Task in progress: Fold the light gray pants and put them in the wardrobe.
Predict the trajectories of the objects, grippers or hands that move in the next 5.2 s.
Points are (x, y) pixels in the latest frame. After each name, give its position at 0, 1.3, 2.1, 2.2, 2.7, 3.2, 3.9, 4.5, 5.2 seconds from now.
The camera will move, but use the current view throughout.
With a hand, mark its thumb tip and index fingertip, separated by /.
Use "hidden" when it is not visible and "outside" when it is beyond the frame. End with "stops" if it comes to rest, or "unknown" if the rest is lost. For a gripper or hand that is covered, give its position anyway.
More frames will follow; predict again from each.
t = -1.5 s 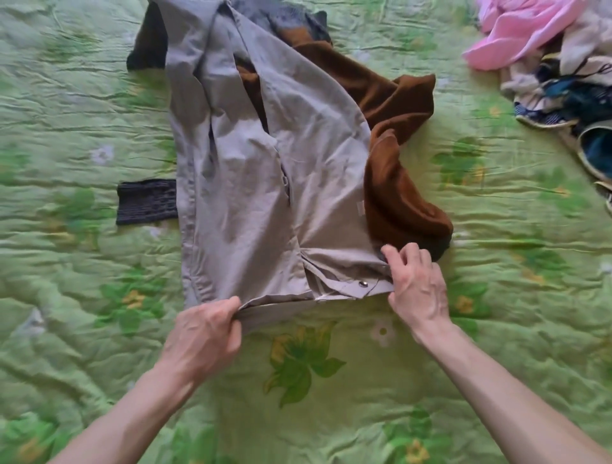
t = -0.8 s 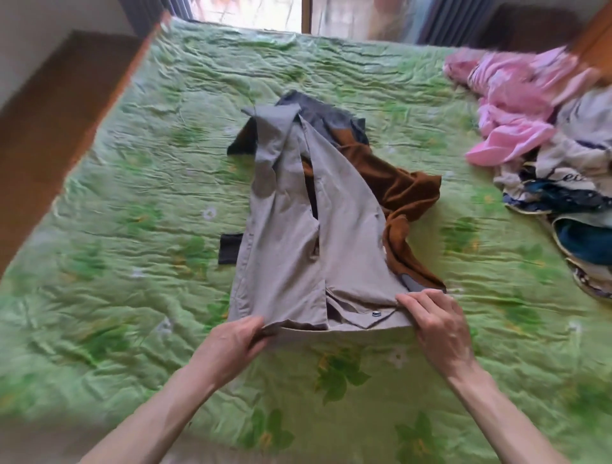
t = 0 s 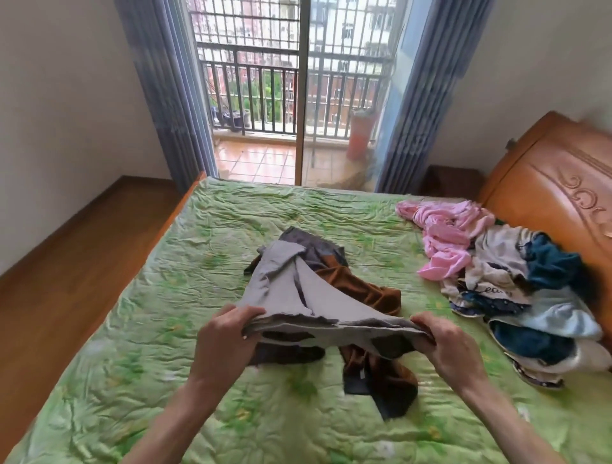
light gray pants: (311, 301) (449, 210) (460, 234) (459, 250) (456, 283) (448, 287) (453, 280) (471, 306) (505, 318)
left hand: (258, 337)/(264, 312) (335, 80)/(315, 78) (414, 127)/(408, 131) (433, 134)/(425, 139) (460, 147)/(484, 156) (434, 193)/(447, 180) (407, 171)/(434, 137) (464, 230)/(486, 181) (484, 190)/(448, 192)
right hand: (411, 340)/(412, 327) outside (580, 110)/(581, 135) (540, 135)/(537, 153) (478, 193)/(458, 182) (512, 208)/(519, 180) (599, 173)/(603, 171) (563, 180)/(573, 181) outside

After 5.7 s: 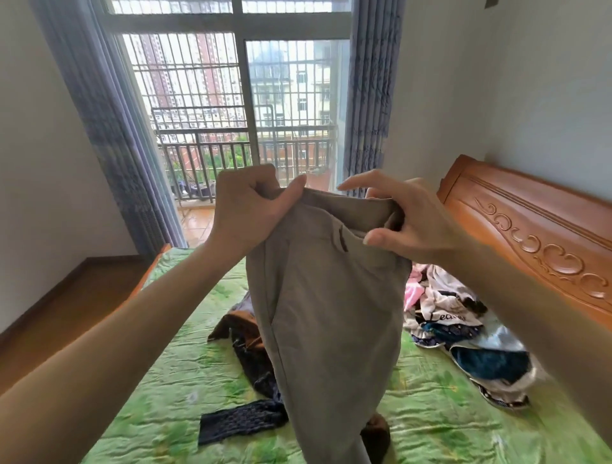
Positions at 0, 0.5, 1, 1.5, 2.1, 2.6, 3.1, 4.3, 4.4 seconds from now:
light gray pants: (330, 330) (242, 320) (52, 314) outside (43, 230) (70, 184) (122, 322) (168, 407) (171, 412)
left hand: (298, 175)/(267, 206) (161, 146)/(176, 164) outside/(17, 201) outside (19, 139)/outside (19, 127)/(24, 123) (63, 385)/(77, 373) outside outside
right hand: (350, 223)/(343, 187) (229, 182)/(257, 195) (35, 171)/(60, 172) outside (62, 140)/(78, 136) (70, 120)/(80, 114) (139, 382)/(129, 372) outside outside

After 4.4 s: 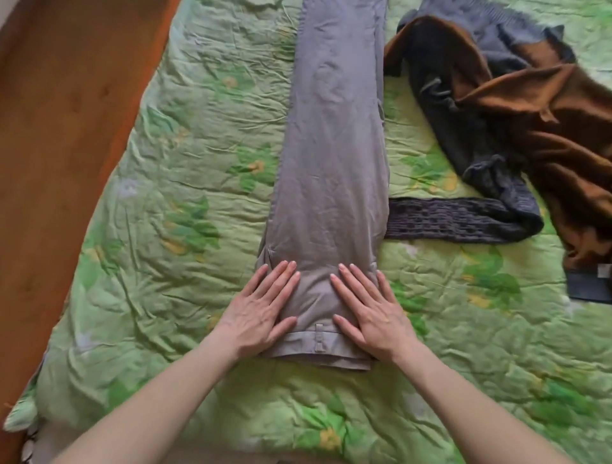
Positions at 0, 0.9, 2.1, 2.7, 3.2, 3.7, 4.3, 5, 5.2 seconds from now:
light gray pants: (333, 182) (329, 197) (332, 210) (332, 208) (334, 204) (334, 196) (333, 201) (328, 230) (327, 223)
left hand: (293, 315)/(294, 272) (262, 311)/(299, 282) (292, 296)/(285, 306) (284, 290)/(276, 300) (314, 339)/(322, 285) (304, 330)/(321, 274) (290, 340)/(307, 305) (274, 365)/(299, 330) (273, 328)/(276, 308)
right hand: (336, 313)/(336, 274) (376, 303)/(345, 289) (384, 313)/(385, 327) (391, 279)/(397, 283) (347, 307)/(354, 271) (344, 324)/(346, 286) (357, 338)/(349, 301) (377, 375)/(373, 342) (386, 356)/(399, 314)

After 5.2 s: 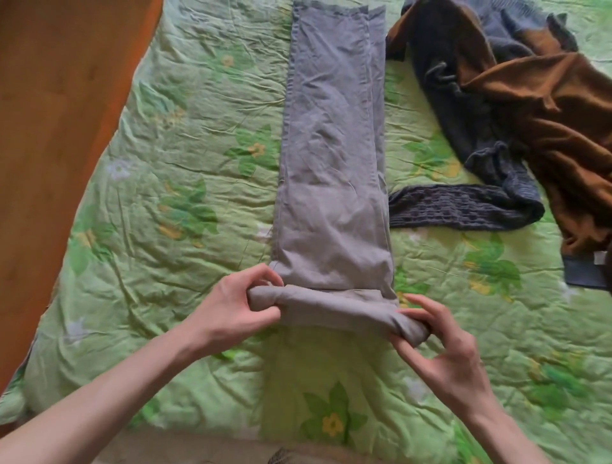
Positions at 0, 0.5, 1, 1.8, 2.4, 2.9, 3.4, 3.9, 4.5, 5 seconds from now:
light gray pants: (333, 206) (331, 205) (330, 194) (332, 192) (330, 224) (334, 230) (329, 218) (329, 218) (330, 221) (329, 238)
left hand: (278, 313)/(281, 293) (274, 241)/(278, 238) (288, 230)/(274, 223) (288, 276)/(291, 247) (273, 319)/(296, 296) (297, 248)/(290, 251) (293, 245)/(273, 216) (319, 265)/(312, 228) (305, 308)/(317, 251) (297, 302)/(317, 263)
right hand: (391, 340)/(406, 298) (385, 252)/(393, 258) (383, 224)/(402, 220) (367, 296)/(361, 242) (391, 332)/(390, 293) (395, 246)/(392, 243) (366, 235)/(384, 206) (348, 249)/(364, 215) (357, 297)/(359, 240) (371, 301)/(374, 273)

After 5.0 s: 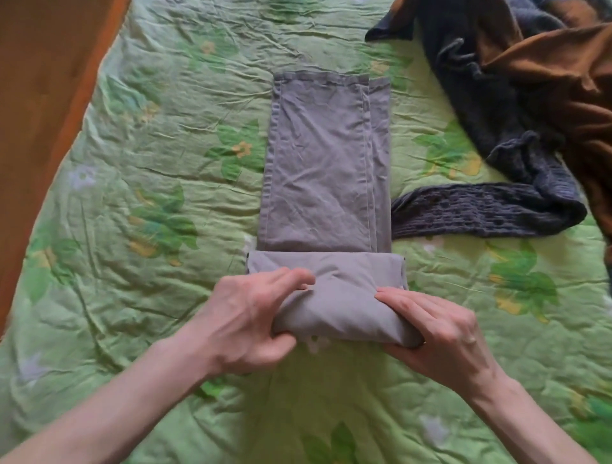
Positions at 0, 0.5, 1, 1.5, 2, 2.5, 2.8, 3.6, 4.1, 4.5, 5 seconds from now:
light gray pants: (327, 254) (327, 267) (326, 253) (325, 252) (324, 253) (331, 275) (330, 299) (317, 249) (322, 251) (328, 269) hidden
left hand: (287, 338)/(312, 286) (278, 269)/(265, 246) (285, 250)/(267, 212) (313, 306)/(300, 239) (277, 321)/(294, 247) (280, 308)/(290, 277) (279, 312)/(266, 280) (298, 246)/(275, 206) (297, 246)/(246, 239) (294, 255)/(272, 236) unknown
right hand: (380, 329)/(382, 294) (396, 292)/(411, 277) (374, 259)/(392, 228) (345, 271)/(365, 230) (344, 321)/(355, 253) (375, 331)/(408, 267) (376, 334)/(417, 284) (339, 242)/(357, 205) (360, 245)/(397, 235) (369, 250)/(376, 244) unknown

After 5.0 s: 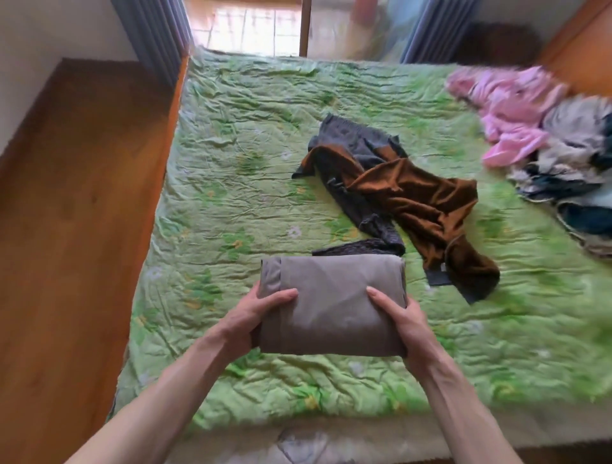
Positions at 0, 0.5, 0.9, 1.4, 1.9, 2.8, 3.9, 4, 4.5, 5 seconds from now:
light gray pants: (332, 304) (483, 366) outside outside hidden hidden hidden hidden hidden hidden
left hand: (300, 297)/(294, 282) (425, 377)/(422, 318) outside outside unknown
right hand: (366, 294)/(370, 288) (589, 381)/(568, 357) outside unknown

